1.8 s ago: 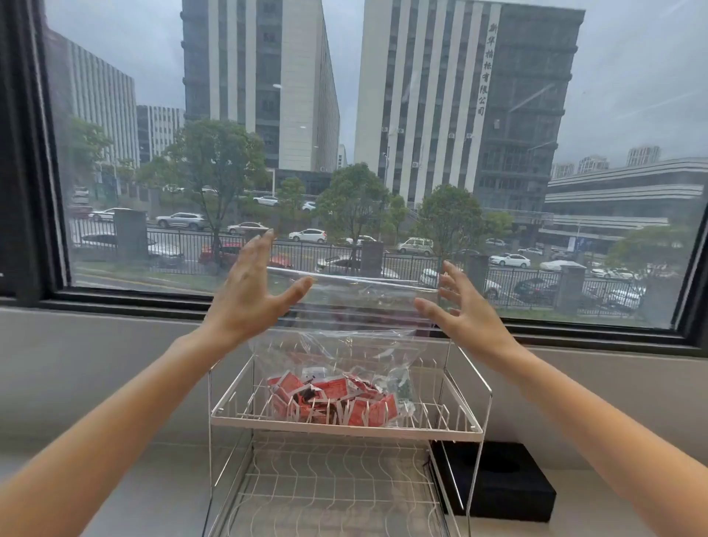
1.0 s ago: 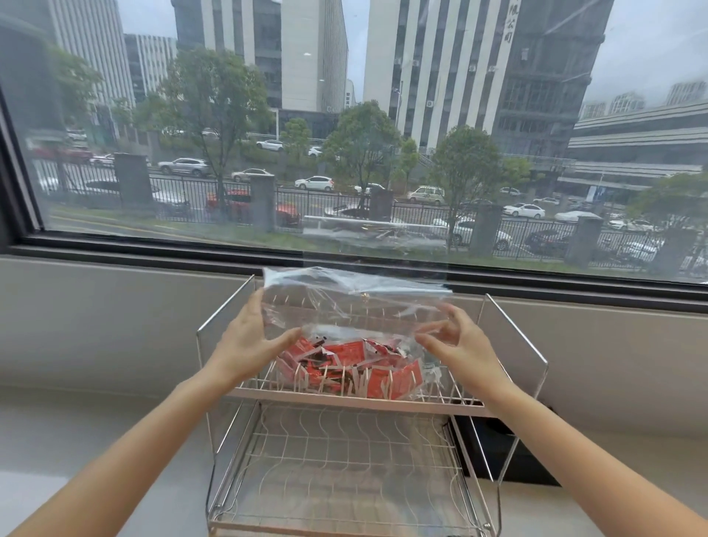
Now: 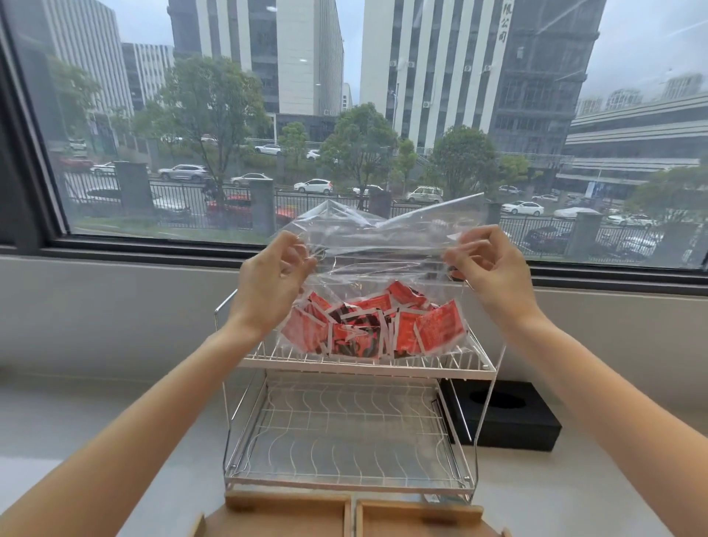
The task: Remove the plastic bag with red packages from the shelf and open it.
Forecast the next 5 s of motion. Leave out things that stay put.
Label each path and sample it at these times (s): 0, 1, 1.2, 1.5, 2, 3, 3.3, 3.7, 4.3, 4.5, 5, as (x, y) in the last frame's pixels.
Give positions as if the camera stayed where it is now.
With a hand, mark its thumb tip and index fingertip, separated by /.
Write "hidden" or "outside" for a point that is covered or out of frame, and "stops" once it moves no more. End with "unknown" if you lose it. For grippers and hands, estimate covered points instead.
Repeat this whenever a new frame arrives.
clear plastic bag (red packets' bag): (376, 279) outside outside outside outside outside outside outside outside outside outside
bunch of red packets: (371, 323) outside outside outside outside outside outside outside outside outside outside
left hand: (319, 254)/(307, 249) outside/(323, 500) (328, 520)/(313, 478) (313, 511)/(310, 497) (331, 512)/(331, 501) (336, 528)/(343, 525) outside/(331, 498) outside/(336, 534) outside/(363, 506) outside/(373, 533) (338, 529)/outside
right hand: (444, 248)/(460, 241) outside (507, 533)/(498, 529) (540, 529)/(524, 504) (553, 413)/(536, 403) outside outside outside (377, 515)/(379, 531) (380, 503)/(383, 516) (415, 427)/(398, 472)

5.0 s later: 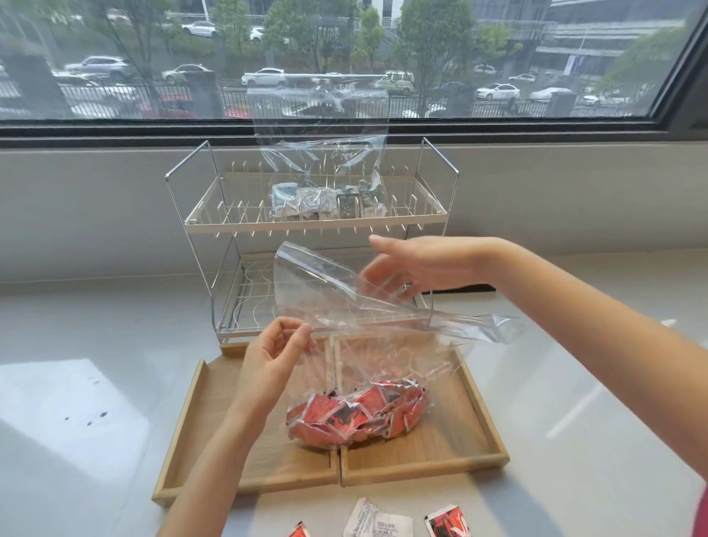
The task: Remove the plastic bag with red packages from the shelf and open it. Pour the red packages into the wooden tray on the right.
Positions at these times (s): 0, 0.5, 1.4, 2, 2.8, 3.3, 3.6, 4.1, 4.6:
clear plastic bag (red packets' bag): (363, 349) (375, 329) (366, 328) (366, 334) (405, 388) (412, 388) (435, 400) (450, 354) (458, 304)
bunch of red packets: (357, 413) (364, 408) (361, 406) (361, 409) (407, 448) (407, 446) (416, 418) (418, 371) (413, 360)
left hand: (311, 327)/(314, 333) (303, 327)/(309, 334) (296, 320)/(292, 301) (320, 425)/(312, 404) (347, 499)/(321, 451) (339, 476)/(336, 474) (339, 413)/(337, 411) (331, 311)/(336, 310) (352, 256)/(355, 236)
right hand: (368, 244)/(358, 287) (441, 193)/(427, 205) (476, 300)/(469, 291) (425, 412)/(427, 410) (499, 455)/(496, 441) (511, 451)/(509, 450) (532, 387)/(536, 390) (542, 284)/(546, 284) (560, 211)/(537, 213)

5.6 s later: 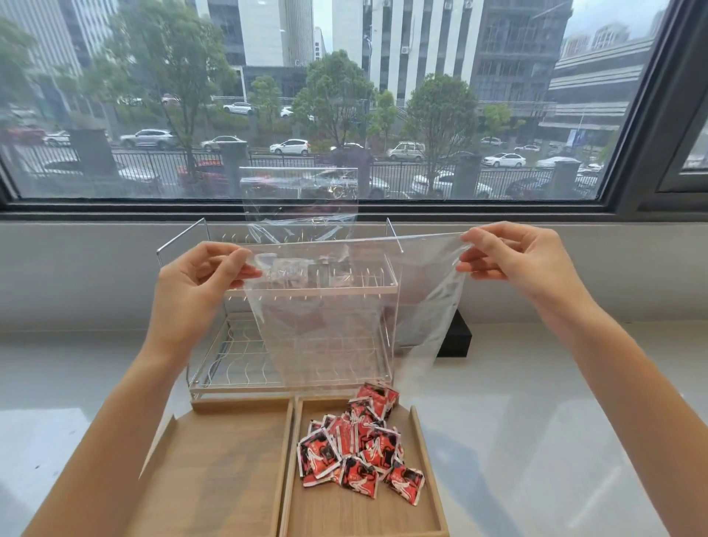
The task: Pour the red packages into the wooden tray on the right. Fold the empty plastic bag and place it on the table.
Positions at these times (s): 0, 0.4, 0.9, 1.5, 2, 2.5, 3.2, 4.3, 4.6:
clear plastic bag (red packets' bag): (352, 312) (329, 327) (341, 424) (339, 459) (338, 463) (344, 474) (405, 436) (459, 403) (474, 406)
left hand: (246, 251)/(251, 252) (198, 294)/(228, 310) (250, 516)/(255, 500) (250, 523)/(264, 530) (253, 454)/(237, 433) (254, 439)/(264, 420) (310, 384)/(317, 384) (450, 364)/(414, 336) (447, 366)/(423, 347)
right hand: (467, 229)/(461, 238) (445, 286)/(435, 289) (422, 501)/(420, 475) (434, 493)/(427, 495) (400, 425)/(398, 418) (406, 419)/(401, 403) (492, 363)/(493, 369) (492, 361)/(501, 343) (465, 377)/(470, 353)

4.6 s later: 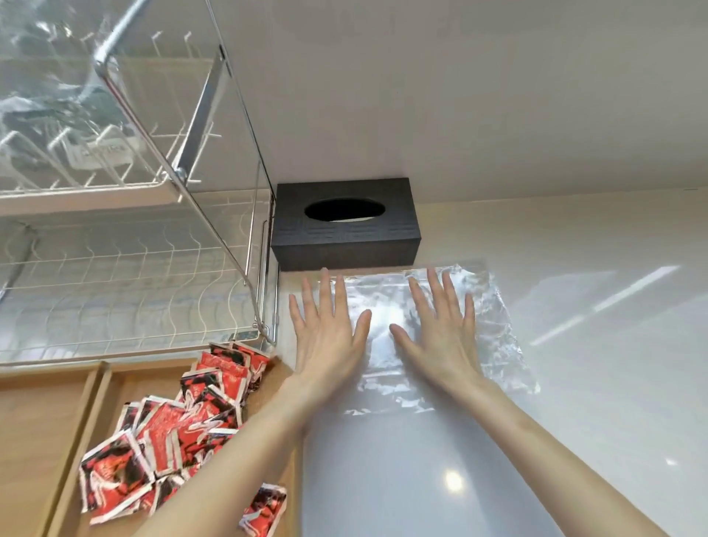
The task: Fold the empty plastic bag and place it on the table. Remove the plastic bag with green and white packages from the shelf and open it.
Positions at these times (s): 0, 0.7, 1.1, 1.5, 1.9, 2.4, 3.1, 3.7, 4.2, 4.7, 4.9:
clear plastic bag (green and white packets' bag): (55, 94) (55, 94) (55, 94) (55, 94) (55, 94) outside outside outside outside outside outside
bunch of green and white packets: (61, 138) (61, 138) (61, 138) (61, 138) (61, 138) (43, 134) outside outside outside outside outside
left hand: (364, 305)/(332, 267) (342, 334)/(320, 284) (177, 409)/(150, 316) outside outside outside outside outside outside outside outside
right hand: (395, 319)/(413, 271) (367, 352)/(387, 283) (215, 422)/(250, 300) outside outside (41, 70)/(120, 44) outside outside outside unknown

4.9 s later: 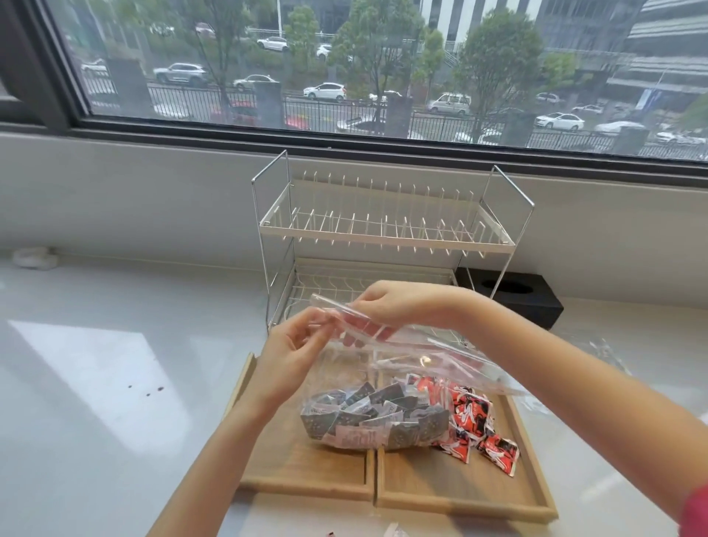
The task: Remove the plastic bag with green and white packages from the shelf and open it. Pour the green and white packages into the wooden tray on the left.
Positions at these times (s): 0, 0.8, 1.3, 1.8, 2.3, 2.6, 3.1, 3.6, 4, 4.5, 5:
clear plastic bag (green and white packets' bag): (382, 376) (381, 354) (383, 363) (392, 339) (385, 336) (385, 337) (383, 336) (338, 365) (325, 385) (317, 392) (303, 379)
bunch of green and white packets: (374, 416) (374, 420) (375, 422) (376, 420) (374, 419) (372, 419) (371, 422) (331, 430) (320, 444) (311, 429) (308, 397)
left hand: (337, 324)/(350, 324) (331, 331)/(331, 331) (320, 326)/(321, 326) (316, 317)/(317, 319) (311, 305)/(312, 304) (309, 332)/(304, 312) (331, 434)/(318, 402) (270, 438)/(256, 406) (248, 483)/(257, 439) (221, 449)/(240, 425) (204, 338)/(215, 329)
right hand: (339, 305)/(338, 332) (372, 240)/(365, 249) (429, 330)/(422, 348) (476, 206)/(460, 209) (450, 381)/(470, 356) (417, 429)/(428, 394) (412, 448)/(425, 407) (381, 445)/(392, 399) (375, 473)/(376, 414) (389, 448)/(380, 425) (397, 327)/(390, 319)

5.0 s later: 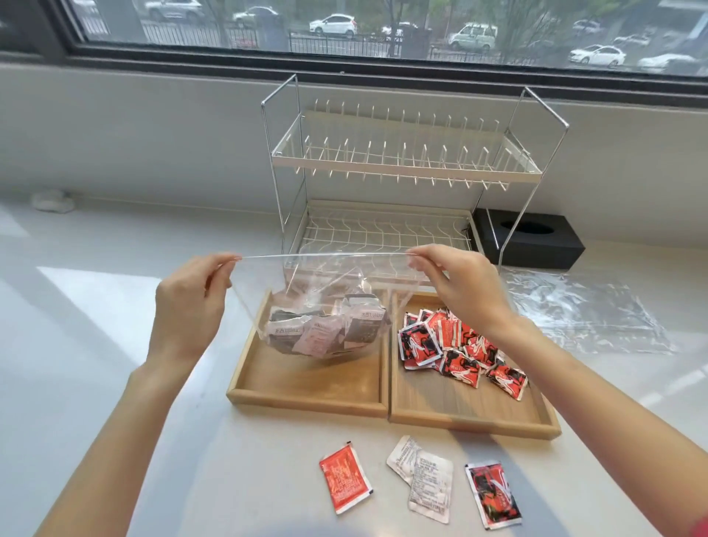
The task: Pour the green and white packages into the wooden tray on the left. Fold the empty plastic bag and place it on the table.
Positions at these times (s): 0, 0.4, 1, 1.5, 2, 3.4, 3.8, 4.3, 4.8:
clear plastic bag (green and white packets' bag): (323, 301) (329, 256) (326, 196) (397, 183) (401, 296) (403, 339) (416, 332) (539, 330) (647, 335)
bunch of green and white packets: (325, 327) (328, 312) (322, 324) stops
left hand: (225, 260)/(234, 253) (208, 190)/(223, 198) (185, 88)/(209, 94) (273, 143)/(288, 145) (328, 375)/(327, 377) (325, 290)/(335, 274) (333, 272)/(338, 269) (432, 258)/(446, 249) (547, 292)/(555, 278)
right hand: (416, 253)/(409, 246) (427, 185)/(417, 182) (457, 118)/(442, 114) (558, 134)/(537, 123) (498, 378)/(480, 374) (481, 302)/(474, 280) (523, 292)/(515, 282) (653, 276)/(688, 272) outside

